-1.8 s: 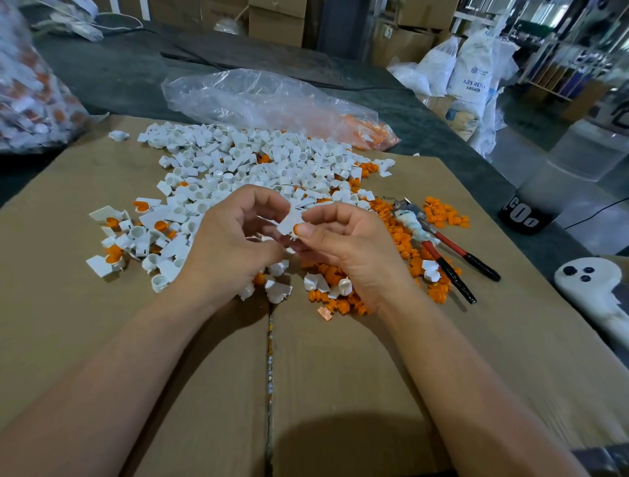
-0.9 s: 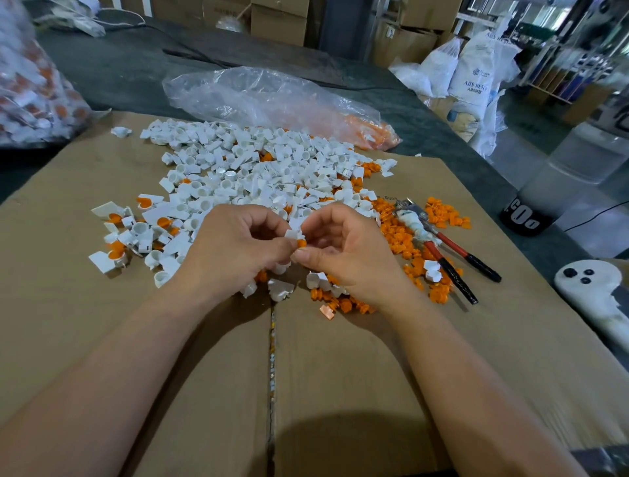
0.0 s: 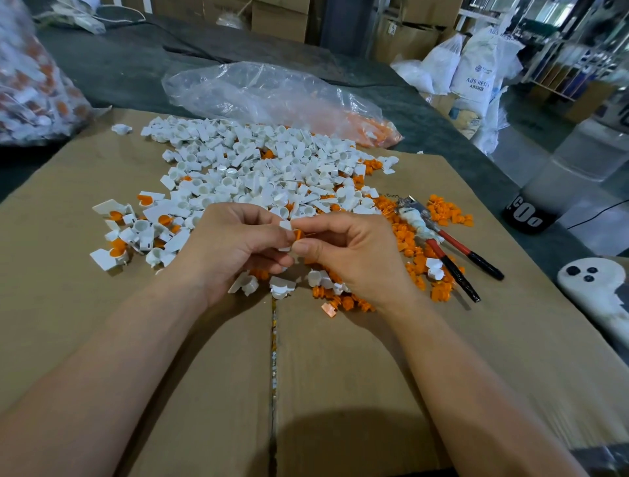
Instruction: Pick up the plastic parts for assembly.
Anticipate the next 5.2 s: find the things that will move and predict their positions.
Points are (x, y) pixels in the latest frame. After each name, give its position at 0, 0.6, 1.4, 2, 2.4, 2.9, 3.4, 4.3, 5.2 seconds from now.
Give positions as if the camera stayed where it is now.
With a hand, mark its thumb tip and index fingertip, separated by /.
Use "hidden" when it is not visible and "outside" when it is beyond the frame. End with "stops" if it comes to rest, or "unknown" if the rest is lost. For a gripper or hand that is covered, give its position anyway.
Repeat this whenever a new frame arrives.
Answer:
red and black pliers with taped neck: (431, 236) (431, 236) (431, 236) (431, 236) (431, 236) (431, 236) (431, 236) (431, 236) (444, 208)
white plastic housing with flat tab: (289, 231) (290, 231) (288, 229) (288, 230) (289, 232) (291, 234) (291, 235) (290, 229) (280, 216)
small orange plastic insert: (298, 234) (299, 235) (297, 233) (296, 232) (298, 236) (300, 240) (300, 240) (298, 234) (289, 220)
left hand: (295, 241)/(287, 240) (299, 240)/(291, 233) (294, 238)/(286, 235) (296, 241)/(291, 242) (297, 243)/(290, 238) (299, 246)/(294, 241) (299, 246)/(294, 241) (295, 237)/(292, 233) (288, 225)/(280, 222)
right hand: (293, 247)/(292, 209) (298, 244)/(297, 205) (290, 253)/(286, 219) (294, 246)/(289, 224) (291, 247)/(288, 208) (298, 247)/(296, 218) (297, 247)/(293, 215) (413, 229)/(436, 218) (434, 230)/(438, 232)

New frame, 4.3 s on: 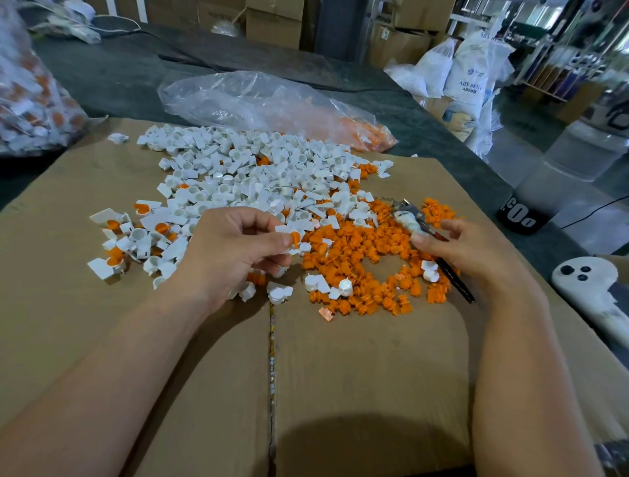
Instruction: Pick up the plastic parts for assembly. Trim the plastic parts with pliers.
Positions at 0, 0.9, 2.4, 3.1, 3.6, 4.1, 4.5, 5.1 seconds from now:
red and black pliers with taped neck: (427, 238) (438, 210) (329, 245) (326, 249) (325, 250) (366, 220) (394, 230) (387, 240)
white plastic housing with flat tab: (287, 234) (277, 221) (253, 198) (251, 206) (249, 206) (262, 207) (278, 224) (282, 224)
small orange plastic insert: (295, 239) (286, 225) (262, 198) (260, 205) (258, 205) (271, 208) (286, 223) (291, 223)
left hand: (292, 242)/(289, 237) (284, 230)/(276, 227) (261, 200)/(257, 200) (258, 208)/(257, 207) (258, 209)/(254, 208) (268, 213)/(262, 209) (274, 217)/(280, 211) (278, 217)/(285, 208)
right hand: (409, 232)/(431, 220) (429, 232)/(432, 234) (305, 249)/(310, 223) (303, 256)/(311, 247) (309, 254)/(313, 246) (339, 223)/(349, 207) (366, 237)/(387, 221) (356, 248)/(388, 213)

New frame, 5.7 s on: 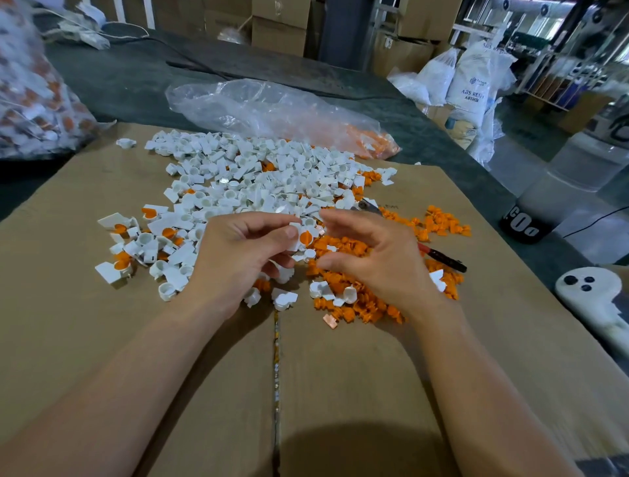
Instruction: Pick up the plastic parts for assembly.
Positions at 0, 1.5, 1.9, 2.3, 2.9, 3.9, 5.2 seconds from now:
small orange plastic insert: (306, 238) (306, 239) (308, 237) (330, 220) (322, 224) hidden hidden
left hand: (295, 230)/(302, 219) (297, 232)/(301, 228) (296, 226)/(297, 219) (312, 252)/(312, 257) (208, 222)/(232, 200) (290, 254)/(288, 253) (294, 268)/(307, 244)
right hand: (312, 262)/(318, 207) (298, 252)/(302, 213) (302, 246)/(303, 214) (316, 220)/(330, 205) (317, 217)/(317, 216) (306, 255)/(305, 248) (311, 262)/(304, 246)

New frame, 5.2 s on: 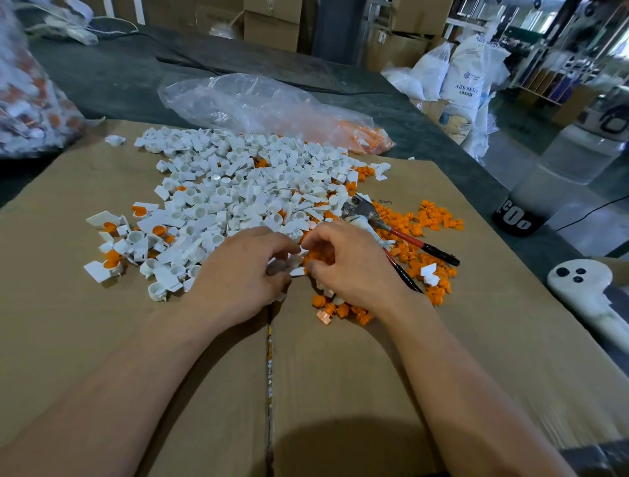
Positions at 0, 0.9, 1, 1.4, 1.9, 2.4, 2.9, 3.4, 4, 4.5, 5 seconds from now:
small orange plastic insert: hidden (305, 234) (297, 243) (316, 232) (312, 222) (327, 215) (321, 217) (298, 229) (297, 231) (296, 239) (297, 238)
white plastic housing with flat tab: hidden hidden hidden hidden hidden (341, 356) (342, 337) (286, 228) (290, 236) (291, 245) (287, 243)
left hand: (287, 264)/(300, 240) (283, 229)/(287, 232) (287, 233)/(290, 233) (329, 312)/(318, 283) (277, 231)/(291, 222) (344, 314)/(339, 290) (361, 351)/(361, 333) (278, 213)/(293, 212) (289, 218)/(300, 226) (293, 227)/(296, 238) (291, 224)/(299, 246)
right hand: (304, 258)/(297, 242) (293, 242)/(298, 228) (286, 249)/(290, 235) (304, 233)/(311, 225) (301, 233)/(309, 219) (317, 217)/(324, 207) (312, 219)/(321, 212) (301, 230)/(300, 218) (299, 229)/(299, 213) (298, 237)/(294, 222) (293, 244)/(298, 222)

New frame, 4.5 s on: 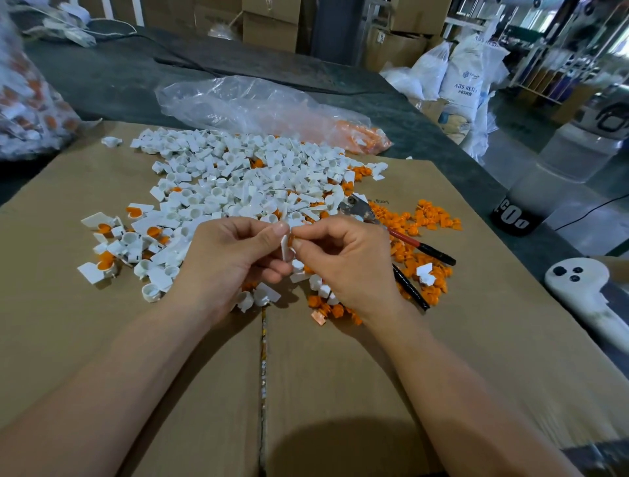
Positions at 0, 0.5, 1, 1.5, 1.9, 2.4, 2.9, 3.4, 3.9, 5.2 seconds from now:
white plastic housing with flat tab: (286, 245) (281, 243) (281, 236) (281, 231) (284, 236) (279, 236) (283, 239) (284, 240) (281, 239) (279, 234)
left hand: (287, 227)/(291, 238) (285, 224)/(293, 246) (280, 213)/(285, 231) (291, 239)/(283, 237) (292, 247)/(286, 243) (286, 246)/(281, 240) (289, 249)/(284, 245) (291, 250)/(285, 247) (288, 249)/(285, 246) (286, 242)/(278, 239)
right hand: (293, 237)/(289, 222) (288, 244)/(292, 222) (292, 245)/(285, 222) (287, 250)/(285, 222) (290, 254)/(295, 211) (290, 257)/(285, 215) (286, 260)/(284, 233) (285, 263)/(288, 227) (289, 260)/(280, 228) (362, 269)/(392, 222)

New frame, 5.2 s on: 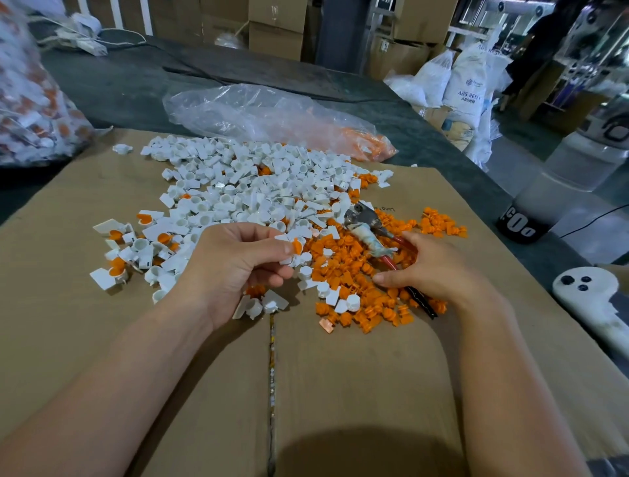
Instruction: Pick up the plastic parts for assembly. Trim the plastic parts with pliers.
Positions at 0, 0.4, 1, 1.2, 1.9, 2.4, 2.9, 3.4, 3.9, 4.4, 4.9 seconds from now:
red and black pliers with taped neck: (384, 251) (387, 226) (337, 249) (335, 250) (335, 257) (324, 259) (342, 249) (381, 235) (384, 241) (382, 248) (385, 247)
small orange plastic insert: (297, 247) (285, 228) (259, 205) (263, 206) (261, 210) (252, 212) (261, 214) hidden hidden hidden hidden
white plastic housing with flat tab: (287, 242) (274, 226) (247, 205) (251, 206) (250, 211) (240, 212) (248, 212) hidden hidden hidden hidden
white plastic housing with flat tab: hidden hidden hidden hidden hidden hidden hidden hidden hidden (242, 250) (273, 219)
left hand: (294, 250)/(286, 246) (285, 232)/(277, 229) (263, 205)/(252, 209) (263, 208)/(256, 209) (262, 212)/(254, 215) (251, 212)/(245, 215) (253, 209)/(259, 199) (180, 208)/(193, 192) (239, 239)/(245, 226) (248, 248)/(245, 237) (271, 221)/(268, 212)
right hand: (368, 277)/(398, 229) (389, 249)/(387, 204) (341, 265)/(323, 216) (336, 268)/(318, 220) (332, 270)/(310, 246) (319, 265)/(313, 256) (334, 256)/(338, 220) (359, 248)/(385, 213) (364, 254)/(391, 232) (355, 255)/(394, 239) (354, 228)/(374, 202)

